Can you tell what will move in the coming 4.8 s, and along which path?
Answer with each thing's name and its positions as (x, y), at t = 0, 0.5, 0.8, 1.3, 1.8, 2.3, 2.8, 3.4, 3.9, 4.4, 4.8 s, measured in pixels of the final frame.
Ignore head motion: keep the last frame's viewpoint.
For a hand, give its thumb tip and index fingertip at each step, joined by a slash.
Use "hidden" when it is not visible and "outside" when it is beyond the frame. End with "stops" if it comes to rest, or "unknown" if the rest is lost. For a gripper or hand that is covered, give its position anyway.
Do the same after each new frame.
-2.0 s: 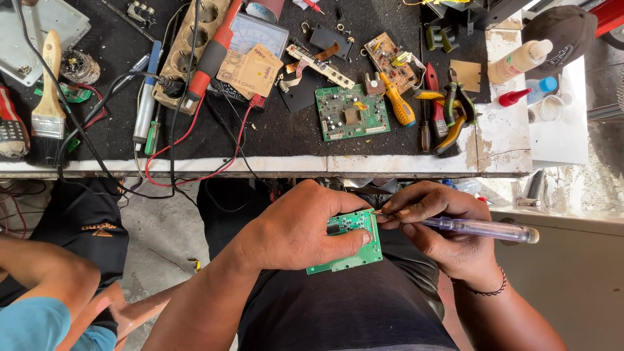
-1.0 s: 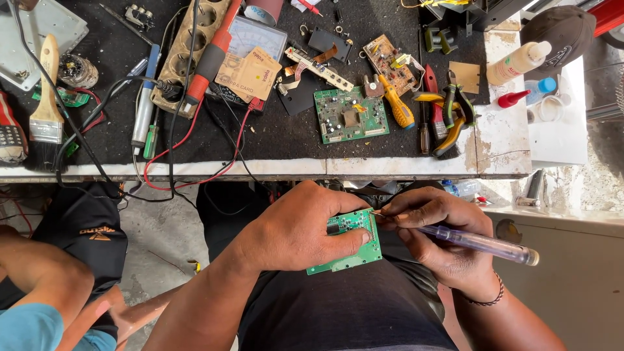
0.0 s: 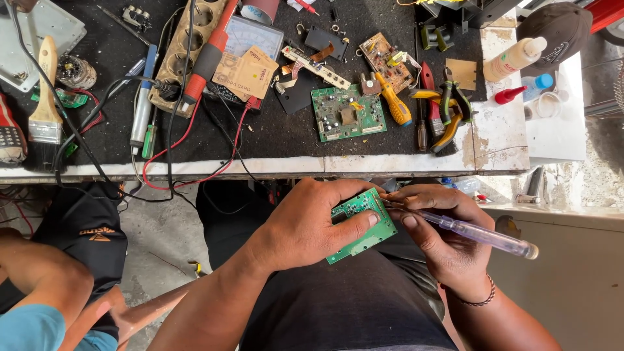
clear purple tester screwdriver: (461, 228) (457, 230) (455, 229) (458, 229) (466, 219) (459, 206) (458, 203) (457, 202) (450, 194) stops
left hand: (372, 214)/(382, 193) (370, 214)/(383, 188) (370, 212)/(386, 188) (370, 212)/(386, 187) (370, 220)/(389, 187) (371, 226)/(385, 194) (369, 229)/(382, 202) (367, 227)/(379, 200) (369, 228)/(383, 201) (367, 228)/(381, 206) (369, 230)/(380, 216)
right hand: (405, 217)/(411, 207) (404, 219)/(408, 210) (403, 220)/(407, 211) (406, 217)/(414, 213) (414, 215)/(416, 206) (416, 213)/(417, 202) (417, 211)/(421, 201) (413, 211)/(416, 203) (413, 205)/(416, 198) (413, 206)/(417, 198) (406, 213)/(409, 203)

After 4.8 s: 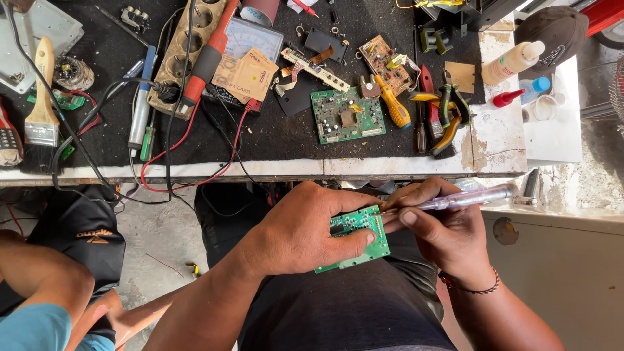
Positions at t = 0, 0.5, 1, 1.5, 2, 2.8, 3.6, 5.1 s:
small green circuit board: (352, 239) (353, 236) (353, 237) (351, 236) (354, 235) (355, 229) stops
clear purple tester screwdriver: (449, 201) (455, 199) (454, 200) (456, 204) (456, 204) (456, 197) (456, 196) (449, 183)
left hand: (370, 233)/(381, 219) (370, 230)/(382, 212) (370, 231)/(385, 203) (368, 230)/(384, 209) (371, 230)/(383, 202) (370, 225)/(385, 203) (370, 225)/(384, 205) (373, 220)/(385, 186)
right hand: (407, 216)/(409, 206) (414, 210)/(415, 201) (417, 211)/(419, 202) (410, 215)/(413, 207) (418, 214)/(423, 202) (414, 206)/(419, 198) (412, 204)/(418, 200) (425, 193)/(424, 186)

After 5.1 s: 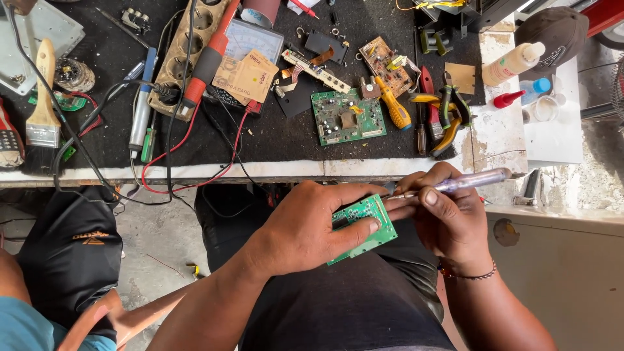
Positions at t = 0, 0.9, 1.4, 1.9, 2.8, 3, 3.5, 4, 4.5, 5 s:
small green circuit board: (358, 229) (357, 221) (359, 219) (366, 209) (374, 220) (376, 220) (371, 221) (376, 195) (350, 193) (374, 180)
clear purple tester screwdriver: (449, 185) (452, 224) (458, 226) (460, 232) (452, 246) (462, 240) (458, 218) (465, 216) (453, 223) (434, 224)
left hand: (373, 222)/(385, 188) (371, 210)/(381, 183) (375, 207)/(381, 187) (374, 198)/(371, 180) (385, 210)/(390, 186) (386, 210)/(393, 184) (383, 212)/(379, 158) (382, 229)/(377, 156) (331, 184)/(341, 196) (363, 189)/(365, 166)
right hand: (424, 195)/(423, 187) (401, 216)/(404, 204) (405, 216)/(408, 204) (408, 214)/(413, 202) (402, 224)/(410, 215) (412, 221)/(421, 209) (398, 211)/(404, 194) (413, 197)/(432, 188) (394, 237)/(419, 174) (363, 238)/(416, 192)

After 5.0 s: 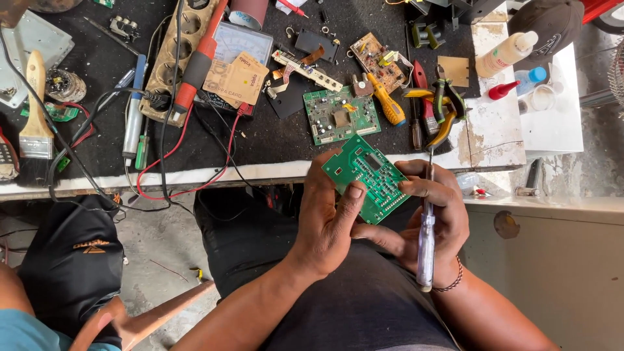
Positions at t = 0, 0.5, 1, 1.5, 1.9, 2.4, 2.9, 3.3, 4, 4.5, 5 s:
small green circuit board: (366, 178) (353, 178) (331, 168) (335, 170) stops
clear purple tester screwdriver: (427, 220) (416, 219) (449, 242) (429, 249) (427, 249) (435, 249) (432, 247) (428, 242) (427, 242) (441, 231) (437, 235)
left hand: (354, 188)/(357, 164) (353, 187)/(373, 169) (338, 180)/(364, 156) (343, 185)/(371, 163) (344, 186)/(373, 163) (346, 188)/(374, 163) (347, 186)/(375, 162) (351, 191)/(375, 162) (346, 187)/(371, 160) (347, 189)/(367, 156) (351, 192)/(367, 153)
right hand: (357, 237)/(408, 188) (353, 245)/(393, 188) (414, 222)/(407, 196) (389, 228)/(391, 213) (390, 230)/(392, 213) (398, 230)/(399, 213) (394, 227)/(397, 210) (391, 220)/(395, 205) (390, 221)/(389, 205) (401, 213)/(400, 194) (398, 218)/(395, 196)

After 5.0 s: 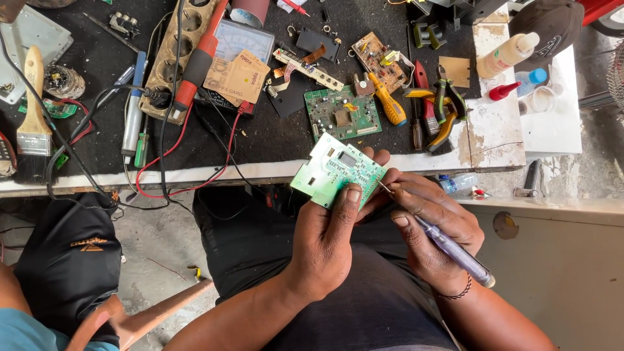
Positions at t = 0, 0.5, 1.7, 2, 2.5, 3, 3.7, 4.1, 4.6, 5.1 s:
small green circuit board: (337, 173) (339, 174) (340, 189) (341, 189) (337, 185) (337, 186) (338, 185) (336, 182) (334, 179) (331, 176)
clear purple tester screwdriver: (439, 236) (438, 235) (435, 233) (445, 231) (425, 249) (428, 234) (418, 239) (419, 238) (411, 243) (407, 248)
left hand: (353, 192)/(369, 153) (355, 193)/(371, 153) (361, 204)/(362, 159) (362, 205)/(364, 159) (356, 199)/(358, 154) (356, 202)/(359, 157) (356, 199)/(359, 156) (353, 197)/(359, 152) (349, 195)/(357, 152) (345, 193)/(352, 150)
right hand: (399, 218)/(397, 196) (399, 217)/(397, 195) (397, 208)/(394, 190) (405, 207)/(405, 188) (384, 227)/(381, 207) (391, 210)/(391, 190) (385, 212)/(385, 194) (383, 212)/(383, 194) (379, 217)/(374, 201) (372, 226)/(368, 208)

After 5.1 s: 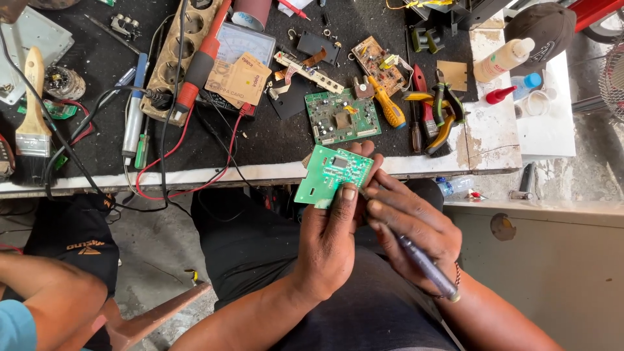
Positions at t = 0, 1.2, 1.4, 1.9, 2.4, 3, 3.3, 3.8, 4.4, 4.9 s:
clear purple tester screwdriver: (409, 248) (414, 239) (430, 228) (416, 236) (421, 231) (409, 247) (410, 245) (439, 229) (429, 236) (440, 225)
left hand: (348, 193)/(355, 151) (339, 186)/(354, 149) (340, 187)/(356, 150) (338, 190)/(351, 151) (339, 191)/(353, 152) (333, 188)/(349, 150) (333, 186)/(351, 150) (335, 182)/(354, 147) stops
right hand: (374, 226)/(371, 208) (377, 216)/(375, 196) (389, 201)/(387, 184) (380, 210)/(378, 193) (382, 204)/(382, 186) (371, 224)/(368, 208) (372, 223)/(368, 205) (391, 209)/(390, 194) (380, 216)/(378, 200) (391, 202)/(390, 191)

